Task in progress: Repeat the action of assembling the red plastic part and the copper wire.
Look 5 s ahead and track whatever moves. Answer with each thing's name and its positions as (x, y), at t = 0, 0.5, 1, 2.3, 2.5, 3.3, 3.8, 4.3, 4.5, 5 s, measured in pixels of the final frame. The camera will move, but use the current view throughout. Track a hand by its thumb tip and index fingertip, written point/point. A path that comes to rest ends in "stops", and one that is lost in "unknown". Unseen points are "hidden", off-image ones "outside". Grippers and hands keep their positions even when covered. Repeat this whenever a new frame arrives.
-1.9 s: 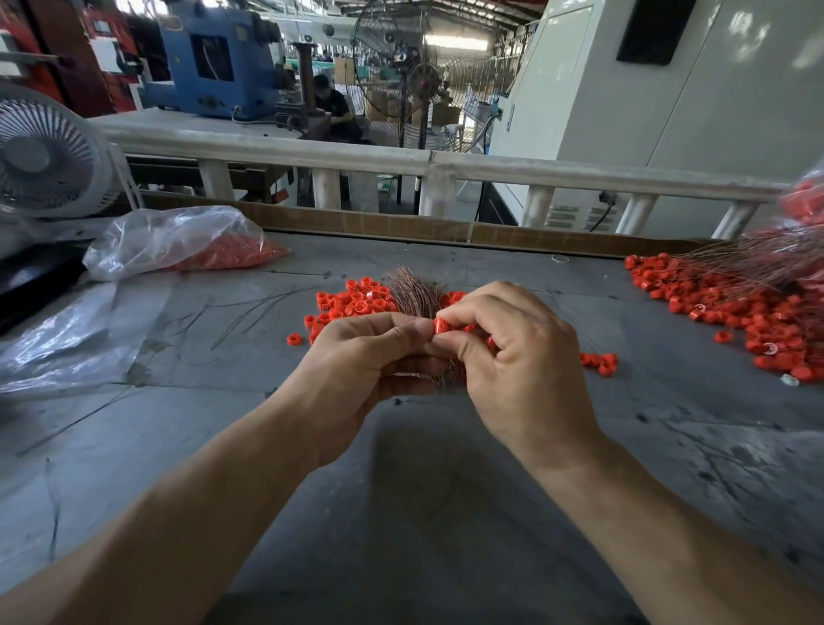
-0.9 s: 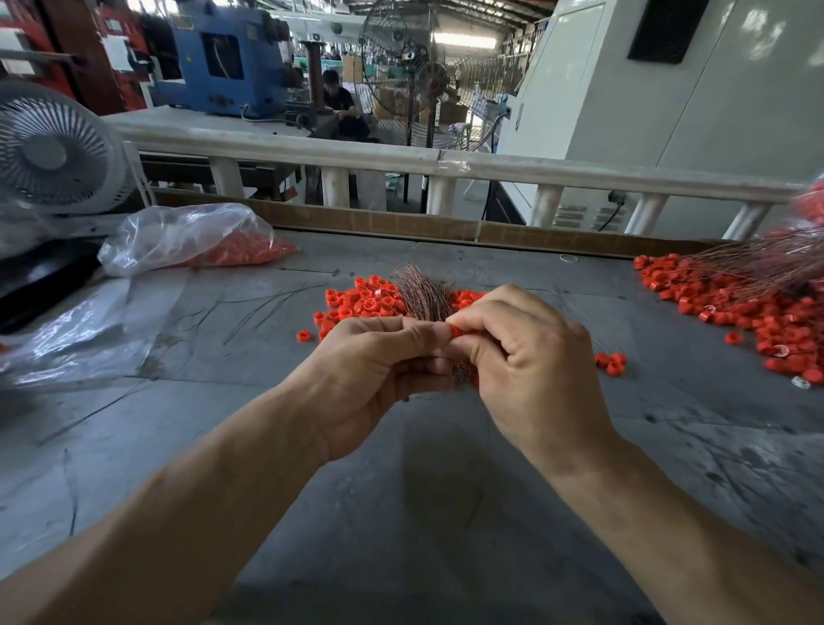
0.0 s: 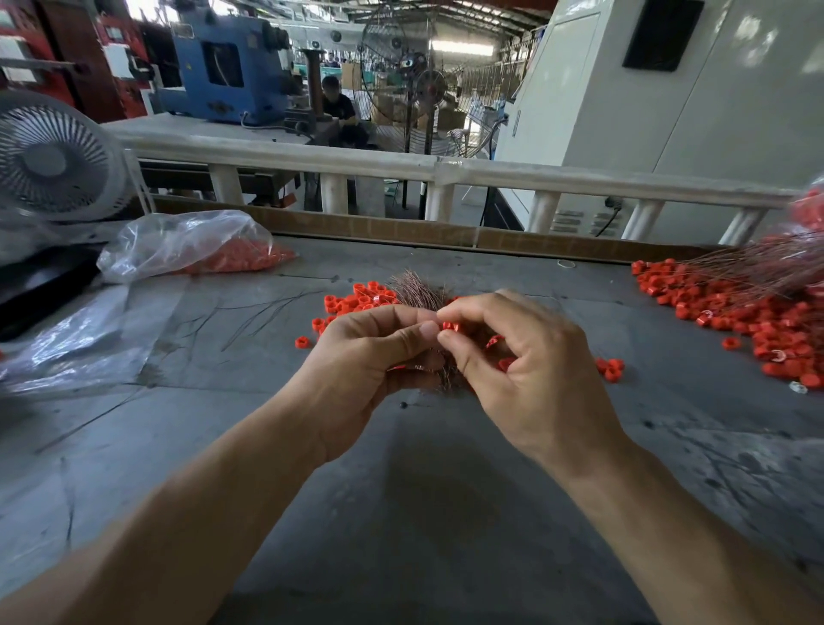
red plastic cap with copper wire: (449, 327) (444, 337) (453, 359) hidden hidden hidden hidden hidden hidden hidden
thin copper wire: hidden hidden hidden hidden hidden hidden hidden (446, 318) (518, 289) (503, 375)
left hand: (434, 330)/(444, 332) (432, 328)/(429, 324) (382, 295)/(374, 294) (351, 324)/(350, 335) (363, 331)/(356, 335) (436, 352)/(429, 352) (431, 339)/(426, 345) (432, 305)/(430, 318) (363, 304)/(368, 316) (396, 357)/(401, 349)
right hand: (443, 331)/(443, 318) (444, 342)/(436, 327) (465, 359)/(442, 357) (603, 347)/(599, 359) (574, 320)/(569, 332) (464, 349)/(456, 336) (465, 344)/(456, 329) (459, 329)/(450, 321) (532, 276)/(516, 267) (510, 328)/(494, 314)

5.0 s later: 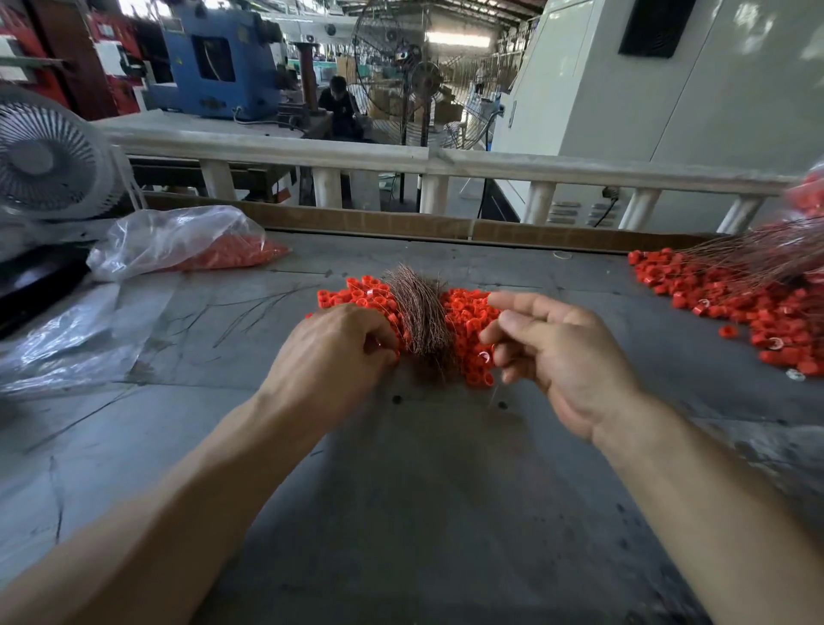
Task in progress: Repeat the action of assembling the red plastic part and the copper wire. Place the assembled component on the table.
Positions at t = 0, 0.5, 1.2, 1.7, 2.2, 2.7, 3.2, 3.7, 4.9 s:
thin copper wire: (497, 367) (477, 337) (450, 326) (447, 330) (446, 336) (453, 332) (452, 330) (447, 329) hidden
left hand: (389, 352)/(394, 343) (397, 331)/(399, 324) (430, 339)/(440, 306) (441, 344)/(439, 311) (434, 343)/(441, 315) (429, 335)/(447, 315) (425, 327)/(441, 309) (422, 316)/(432, 309) (431, 322)/(438, 313)
right hand: (503, 320)/(487, 306) (483, 315)/(476, 319) (457, 324)/(454, 329) (451, 332)/(447, 340) (449, 337)/(450, 349) (456, 333)/(456, 345) (468, 333)/(447, 330) (462, 337)/(451, 325) (473, 330)/(475, 318)

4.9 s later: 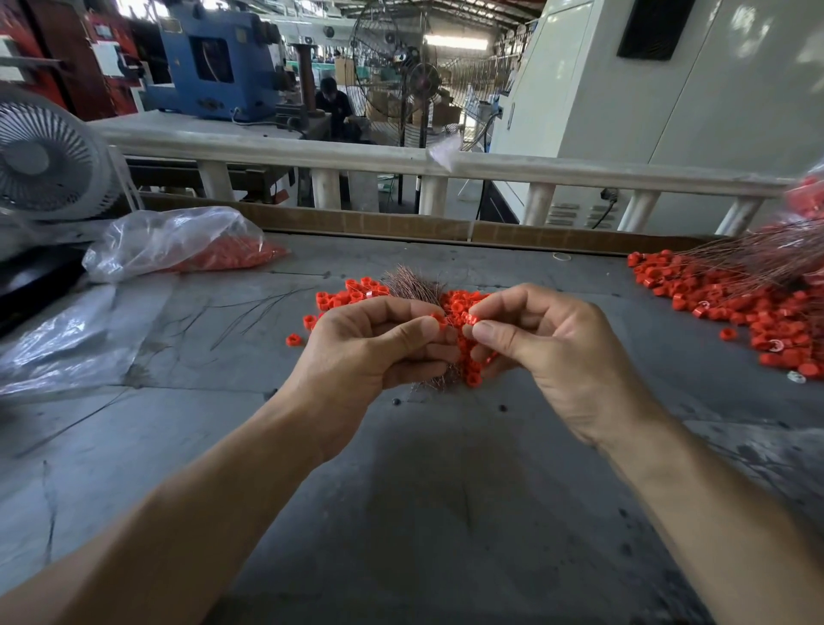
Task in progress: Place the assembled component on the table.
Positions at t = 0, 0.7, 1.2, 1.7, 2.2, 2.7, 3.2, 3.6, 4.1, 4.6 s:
red plastic cap: (440, 321) (448, 322) (451, 326) (449, 327) (455, 326) (446, 321) (445, 323) (442, 336) (438, 351) (487, 316)
thin copper wire: hidden hidden hidden hidden hidden hidden (408, 270) (422, 323) (405, 328) hidden
left hand: (432, 325)/(438, 316) (443, 329)/(450, 321) (444, 337)/(449, 324) (438, 329)/(450, 332) (438, 325)/(459, 332) (430, 321)/(445, 324) (429, 317)/(437, 319) (423, 325)/(421, 323) (386, 310)/(385, 317) (368, 297)/(376, 305)
right hand: (474, 333)/(476, 320) (460, 326)/(460, 318) (460, 335)/(457, 328) (442, 344)/(442, 321) (460, 324)/(464, 325) (439, 333)/(443, 315) (445, 335)/(436, 307) (440, 346)/(433, 328) (441, 358)/(430, 344) (487, 322)/(481, 308)

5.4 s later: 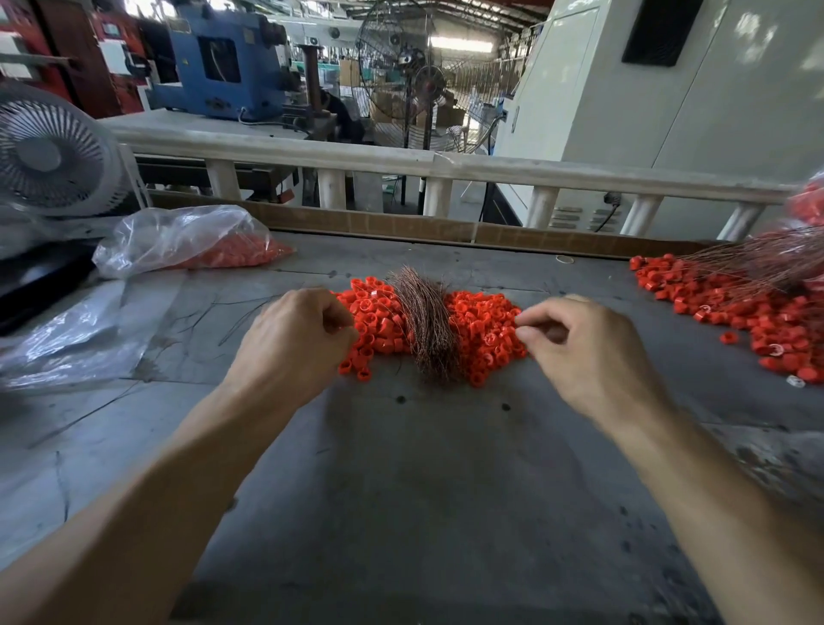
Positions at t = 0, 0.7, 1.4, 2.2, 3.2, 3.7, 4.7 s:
thin copper wire: hidden hidden (568, 264) (484, 324) (459, 328) (457, 330) (460, 337)
left hand: (354, 327)/(352, 329) (430, 326)/(419, 339) (353, 343)/(344, 350) (403, 323)/(398, 325) (437, 341)/(458, 318) (434, 337)/(451, 320) (434, 323)/(450, 315)
right hand: (519, 333)/(515, 325) (459, 340)/(457, 321) (586, 262)/(574, 256) (488, 318)/(481, 313) (464, 330)/(458, 334) (461, 333)/(458, 337) (461, 340)/(448, 326)

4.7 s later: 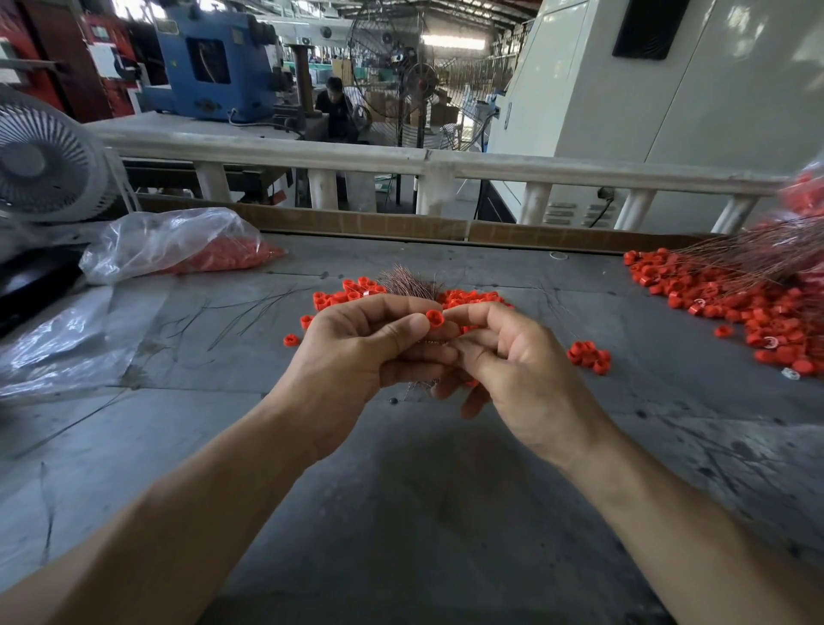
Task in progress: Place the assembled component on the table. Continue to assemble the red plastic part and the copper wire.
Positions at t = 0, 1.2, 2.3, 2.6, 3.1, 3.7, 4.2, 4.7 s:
red plastic cap: (434, 318) (427, 319) (437, 322) (441, 324) (440, 322) (445, 325) stops
left hand: (423, 323)/(440, 314) (417, 322)/(427, 318) (426, 328)/(436, 320) (435, 329)/(443, 320) (436, 329)/(440, 317) (433, 325)/(448, 328) (437, 329)/(455, 338) (430, 332)/(439, 328)
right hand: (452, 339)/(439, 326) (482, 350)/(472, 348) (457, 324)/(458, 315) (447, 333)/(445, 322) (447, 336)/(442, 321) (448, 332)/(448, 323) (446, 327)/(450, 329) (437, 338)/(436, 320)

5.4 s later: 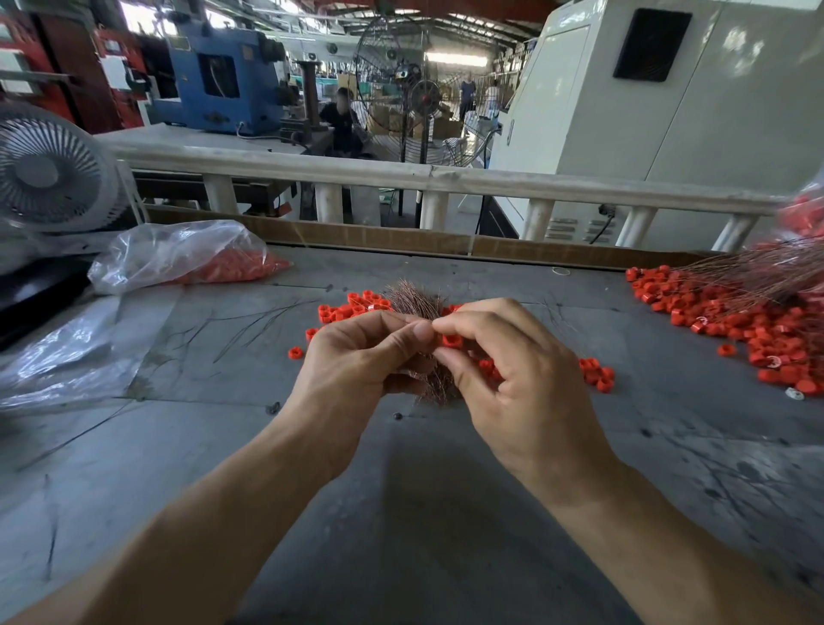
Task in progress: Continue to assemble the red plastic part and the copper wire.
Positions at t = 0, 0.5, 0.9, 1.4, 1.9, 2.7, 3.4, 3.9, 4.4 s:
red plastic cap: (452, 340) (441, 357) (439, 364) hidden hidden hidden hidden hidden hidden
thin copper wire: (431, 327) (425, 338) (416, 343) hidden hidden hidden hidden hidden hidden
thin copper wire: hidden hidden hidden hidden hidden hidden (422, 353) (437, 332) (545, 368)
left hand: (429, 331)/(431, 339) (415, 328)/(419, 340) (394, 329)/(403, 342) (359, 325)/(360, 337) (350, 345)/(342, 347) (366, 350)/(366, 342) (423, 364)/(433, 361) (427, 331)/(424, 331) (380, 358)/(379, 359)
right hand: (445, 347)/(442, 326) (437, 366)/(437, 350) (438, 373)/(433, 355) (585, 332)/(593, 333) (590, 349)/(599, 366) (437, 363)/(438, 351) (433, 354)/(432, 347) (447, 339)/(442, 330) (563, 290)/(549, 288)

